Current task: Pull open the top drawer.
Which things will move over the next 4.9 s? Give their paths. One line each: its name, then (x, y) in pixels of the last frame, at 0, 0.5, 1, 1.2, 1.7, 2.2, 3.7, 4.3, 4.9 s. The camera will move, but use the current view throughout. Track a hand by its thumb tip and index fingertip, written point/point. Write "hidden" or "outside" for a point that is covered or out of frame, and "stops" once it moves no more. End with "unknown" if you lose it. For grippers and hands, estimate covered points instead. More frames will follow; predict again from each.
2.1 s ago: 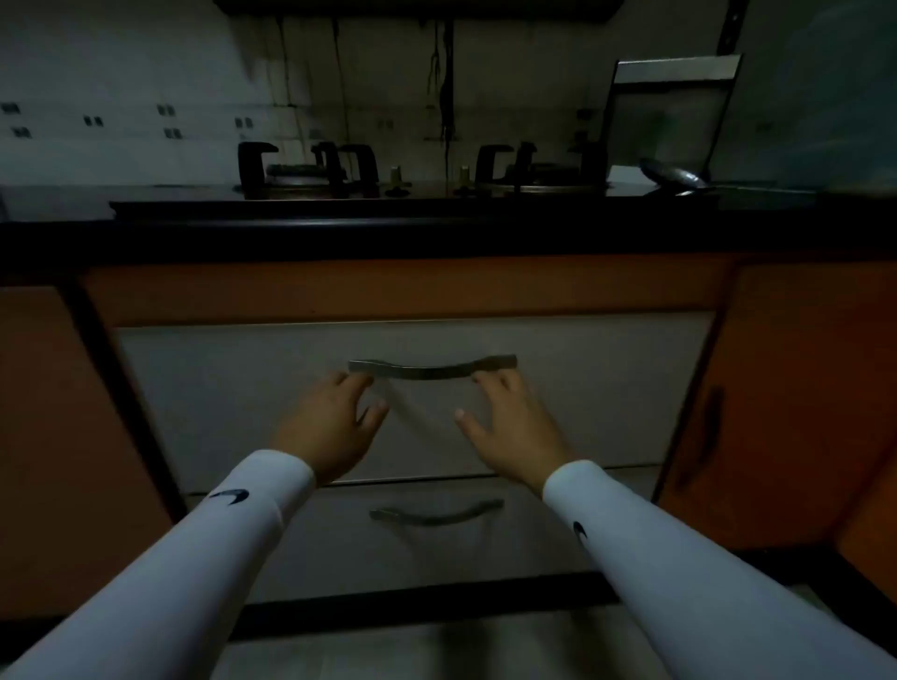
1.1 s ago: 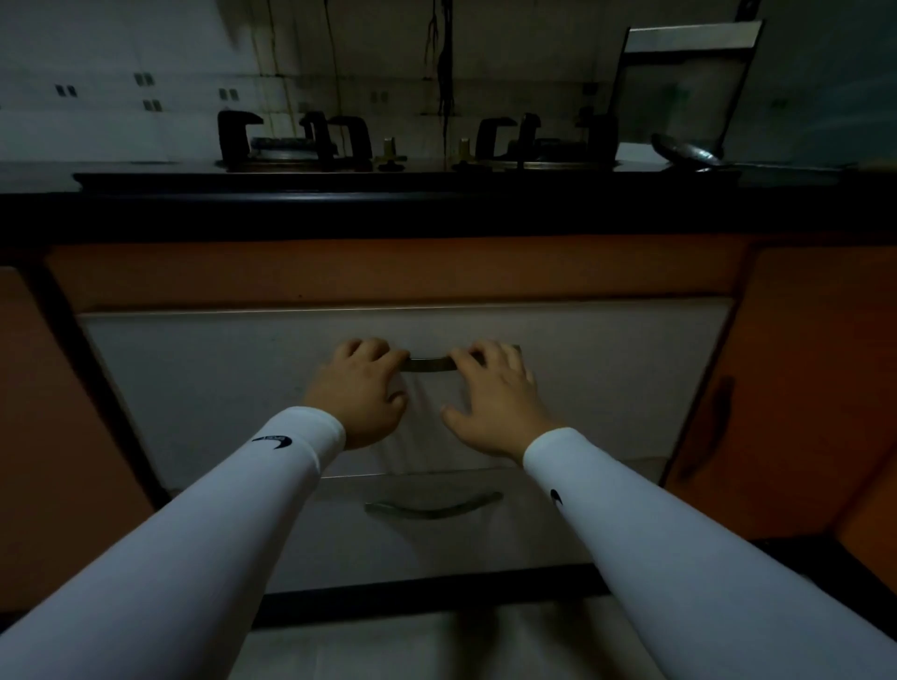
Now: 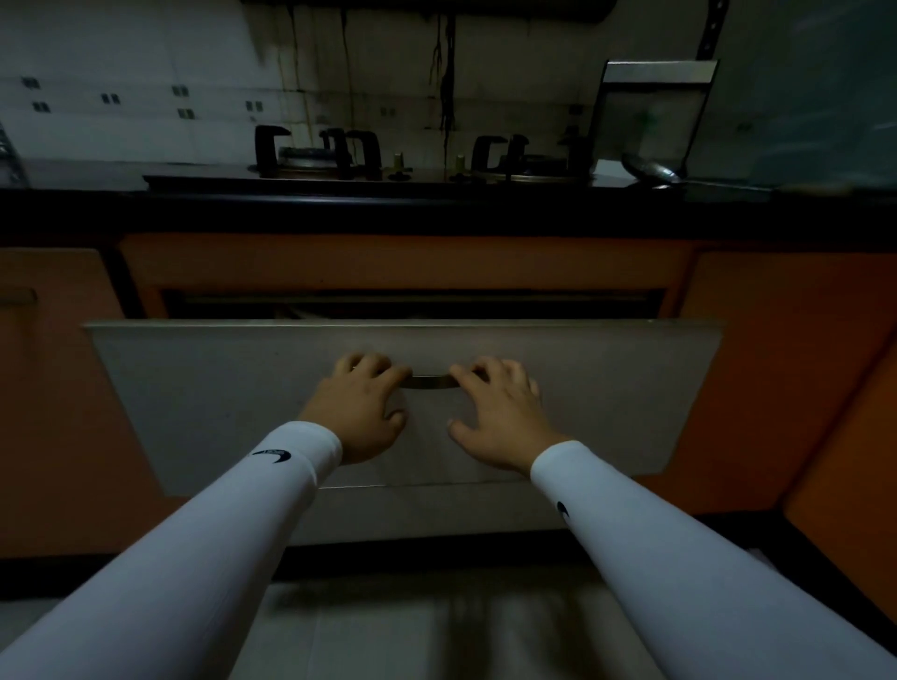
white drawer with curved metal handle: (421, 402) (421, 421) (422, 439) (424, 448) (424, 480) (428, 495) (428, 537) (432, 529) (432, 529)
left hand: (406, 411)/(408, 363) (407, 429)/(409, 380) (408, 447)/(411, 400) (408, 456)/(411, 405) (408, 491)/(410, 436) (414, 507)/(412, 451) (420, 545)/(411, 500) (384, 394)/(353, 419) (321, 310)/(301, 298)
right hand: (447, 418)/(451, 364) (449, 437)/(453, 381) (451, 455)/(456, 396) (453, 463)/(457, 403) (453, 501)/(458, 432) (456, 510)/(460, 443) (452, 548)/(466, 494) (496, 397)/(507, 400) (521, 320)/(538, 304)

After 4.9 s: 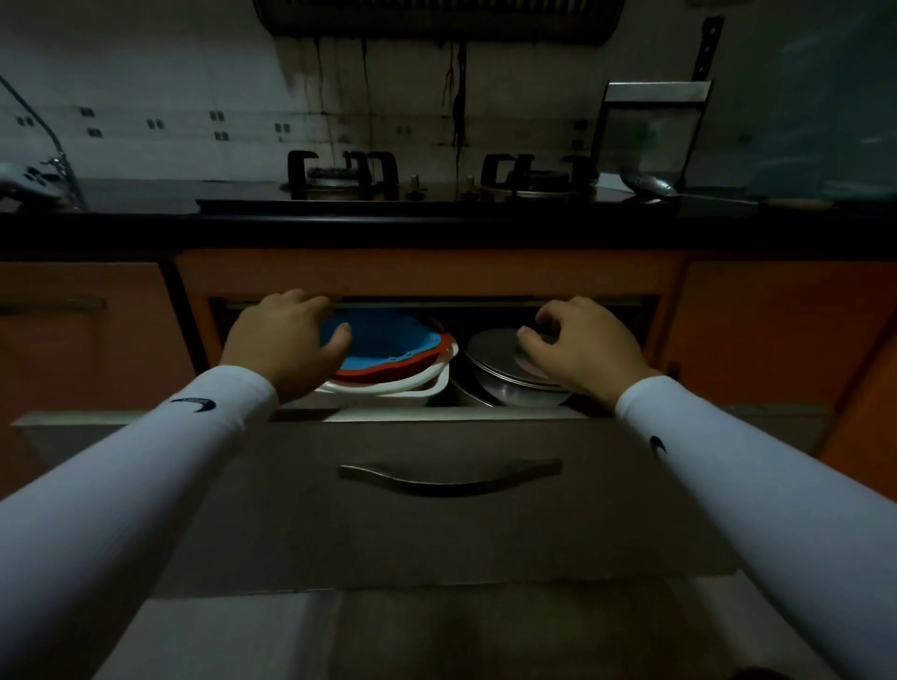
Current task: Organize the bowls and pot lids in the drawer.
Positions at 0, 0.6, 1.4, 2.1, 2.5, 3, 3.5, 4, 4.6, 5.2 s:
left hand: (351, 318)/(333, 307) (345, 330)/(332, 313) (334, 342)/(316, 334) (325, 348)/(305, 339) (324, 351)/(304, 340) unknown
right hand: (520, 325)/(536, 312) (514, 346)/(536, 329) (530, 365)/(549, 342) (536, 383)/(550, 362) (535, 386)/(546, 366) (537, 385)/(547, 369) (537, 383)/(548, 370) (538, 381)/(549, 364) (529, 373)/(541, 353) (505, 364)/(518, 359)

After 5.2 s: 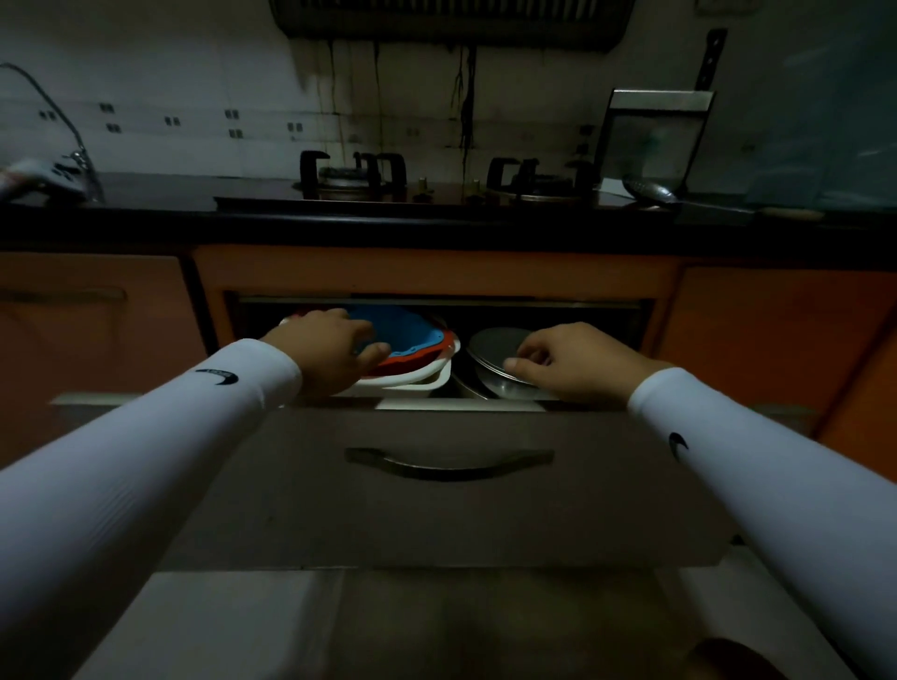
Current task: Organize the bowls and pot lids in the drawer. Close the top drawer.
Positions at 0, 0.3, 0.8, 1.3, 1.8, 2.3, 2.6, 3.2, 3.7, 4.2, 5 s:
white drawer with curved metal handle: (442, 488) (442, 488) (442, 488) (436, 489) (436, 486) (434, 468) (434, 455) (435, 428) (434, 409) (433, 390) (433, 365)
left hand: (390, 344)/(378, 333) (410, 362)/(396, 343) (440, 453)/(433, 430) (440, 484)/(442, 457) (437, 463)/(436, 451) (434, 447)/(432, 441) (433, 433)/(428, 432) (435, 404)/(427, 406) (434, 385)/(426, 387) (433, 366)/(425, 366) (433, 340)/(428, 343)
right hand: (502, 359)/(515, 355) (497, 373)/(505, 368) (457, 461)/(460, 437) (456, 479)/(462, 468) (463, 462)/(473, 473) (462, 441)/(468, 448) (461, 429)/(468, 434) (455, 402)/(469, 415) (454, 385)/(468, 399) (452, 367)/(466, 382) (451, 342)/(461, 358)

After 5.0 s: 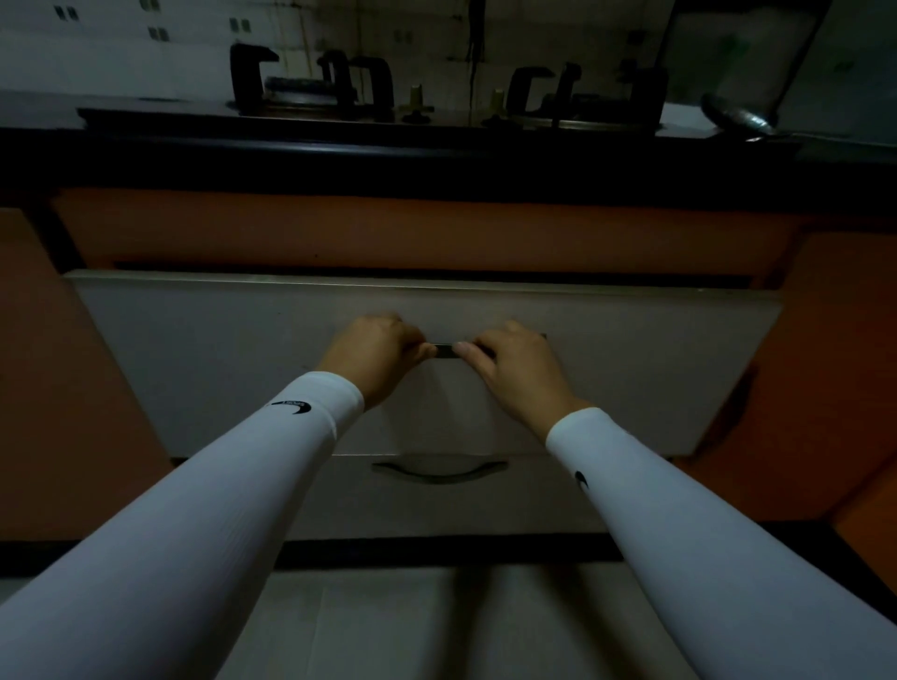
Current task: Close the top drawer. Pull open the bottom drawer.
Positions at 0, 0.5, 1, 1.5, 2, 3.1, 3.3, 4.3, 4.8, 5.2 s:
white drawer with curved metal handle: (433, 370) (434, 353) stops
left hand: (433, 340)/(425, 341) (434, 322)/(426, 323) (435, 322)/(426, 323) (433, 325)/(426, 322) (423, 344)/(415, 325) (406, 484)/(395, 466) (408, 486)/(398, 465) (429, 503)/(425, 465) (428, 521)/(426, 471) (428, 527)/(426, 476)
right hand: (460, 342)/(475, 364) (460, 324)/(472, 343) (459, 323)/(475, 344) (460, 326)/(467, 331) (467, 359)/(478, 331) (471, 480)/(479, 462) (466, 489)/(473, 465) (453, 508)/(457, 466) (449, 512)/(459, 476) (449, 522)/(462, 487)

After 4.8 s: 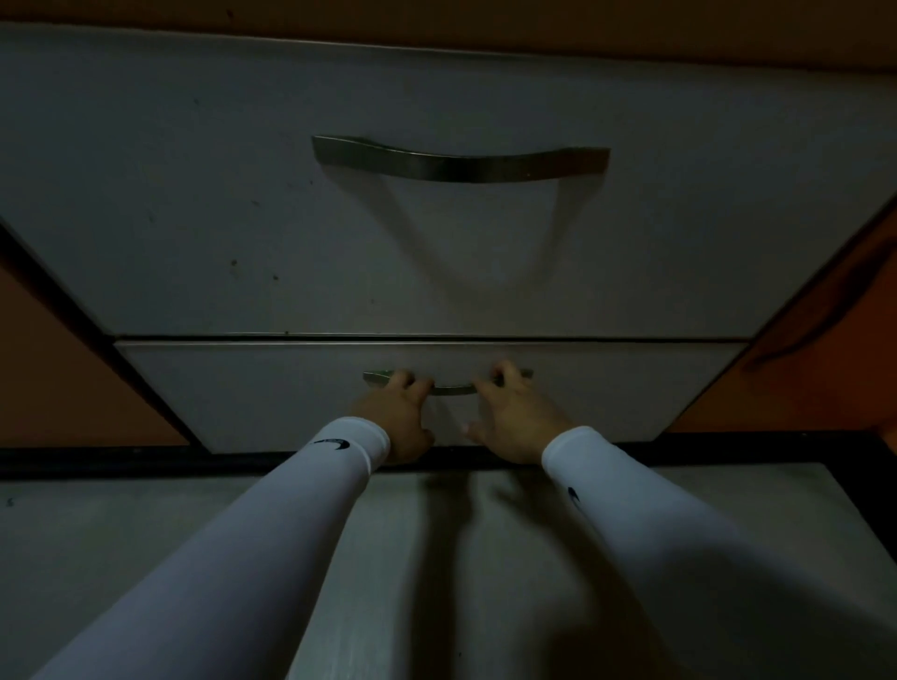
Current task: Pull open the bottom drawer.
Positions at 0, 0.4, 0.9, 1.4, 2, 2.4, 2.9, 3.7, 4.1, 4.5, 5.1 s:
white drawer with curved metal handle: (443, 400) (443, 410) (443, 436) (444, 475) (443, 513) (445, 533) (446, 562) (449, 607) (449, 623) (452, 649) outside
left hand: (433, 434)/(429, 376) (434, 441)/(430, 382) (432, 477)/(430, 410) (435, 527)/(430, 448) (433, 576)/(430, 487) (432, 607)/(428, 509) (434, 642)/(430, 537) outside/(433, 588) outside/(431, 609) outside/(433, 644) outside
right hand: (458, 425)/(470, 382) (459, 436)/(474, 395) (460, 469)/(474, 418) (463, 519)/(477, 453) (467, 573)/(480, 491) (471, 601)/(486, 509) (473, 643)/(488, 542) outside/(499, 599) outside/(499, 617) outside/(502, 648) outside

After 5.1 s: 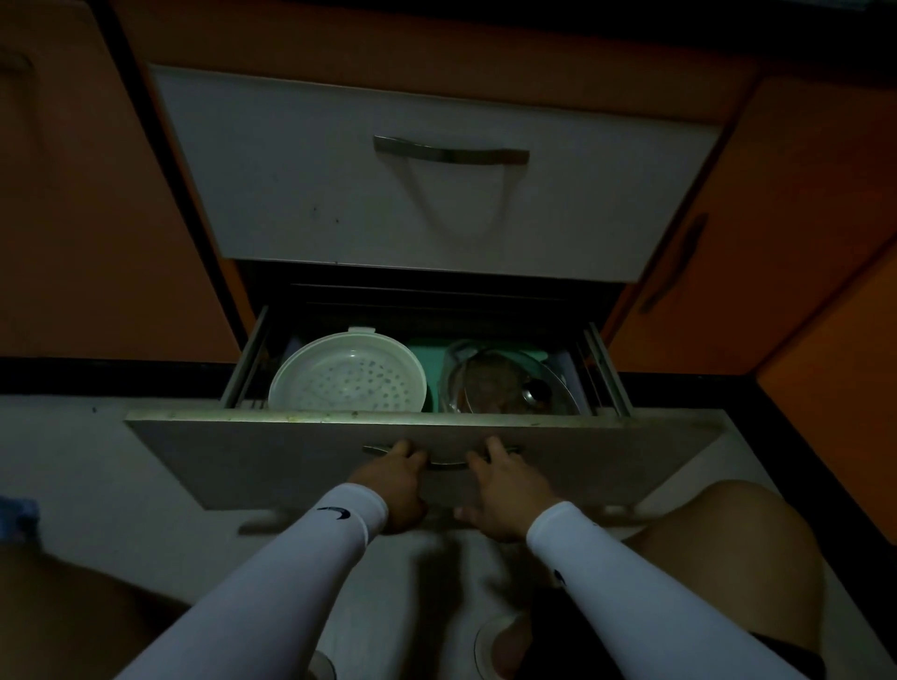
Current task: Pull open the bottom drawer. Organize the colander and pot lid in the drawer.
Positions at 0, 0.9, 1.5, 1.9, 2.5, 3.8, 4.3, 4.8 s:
left hand: (427, 501)/(428, 457) (433, 381)/(426, 393) (386, 370)/(380, 356) (375, 369)/(367, 354) (375, 374)/(368, 356) (369, 383)/(363, 364) (375, 371)/(368, 348) (402, 358)/(397, 333)
right hand: (456, 509)/(467, 451) (469, 385)/(492, 405) (497, 379)/(509, 383) (484, 373)/(496, 369) (482, 387)/(495, 370) (480, 392)/(489, 371) (477, 375)/(479, 359) (472, 354)/(476, 348)

